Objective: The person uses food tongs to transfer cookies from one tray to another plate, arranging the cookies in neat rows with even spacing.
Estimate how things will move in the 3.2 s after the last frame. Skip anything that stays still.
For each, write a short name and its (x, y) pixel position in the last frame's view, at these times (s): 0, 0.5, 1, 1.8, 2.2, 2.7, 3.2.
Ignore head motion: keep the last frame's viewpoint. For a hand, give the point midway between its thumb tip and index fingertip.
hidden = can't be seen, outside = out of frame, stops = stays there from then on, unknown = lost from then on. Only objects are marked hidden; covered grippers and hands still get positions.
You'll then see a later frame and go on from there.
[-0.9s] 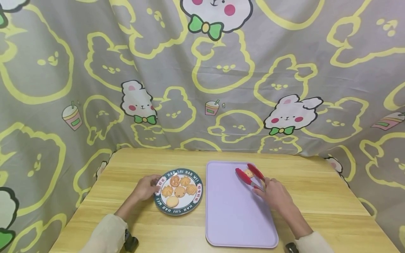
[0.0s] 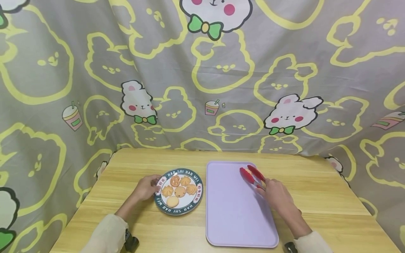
red-tipped food tongs: (257, 181) (241, 182) (219, 190) (202, 204) (201, 205) (230, 192) (265, 185)
small round golden cookie: (250, 172) (230, 172) (206, 180) (187, 198) stops
right hand: (262, 191) (246, 190) (224, 196) (205, 210) (206, 211) (233, 196) (267, 188)

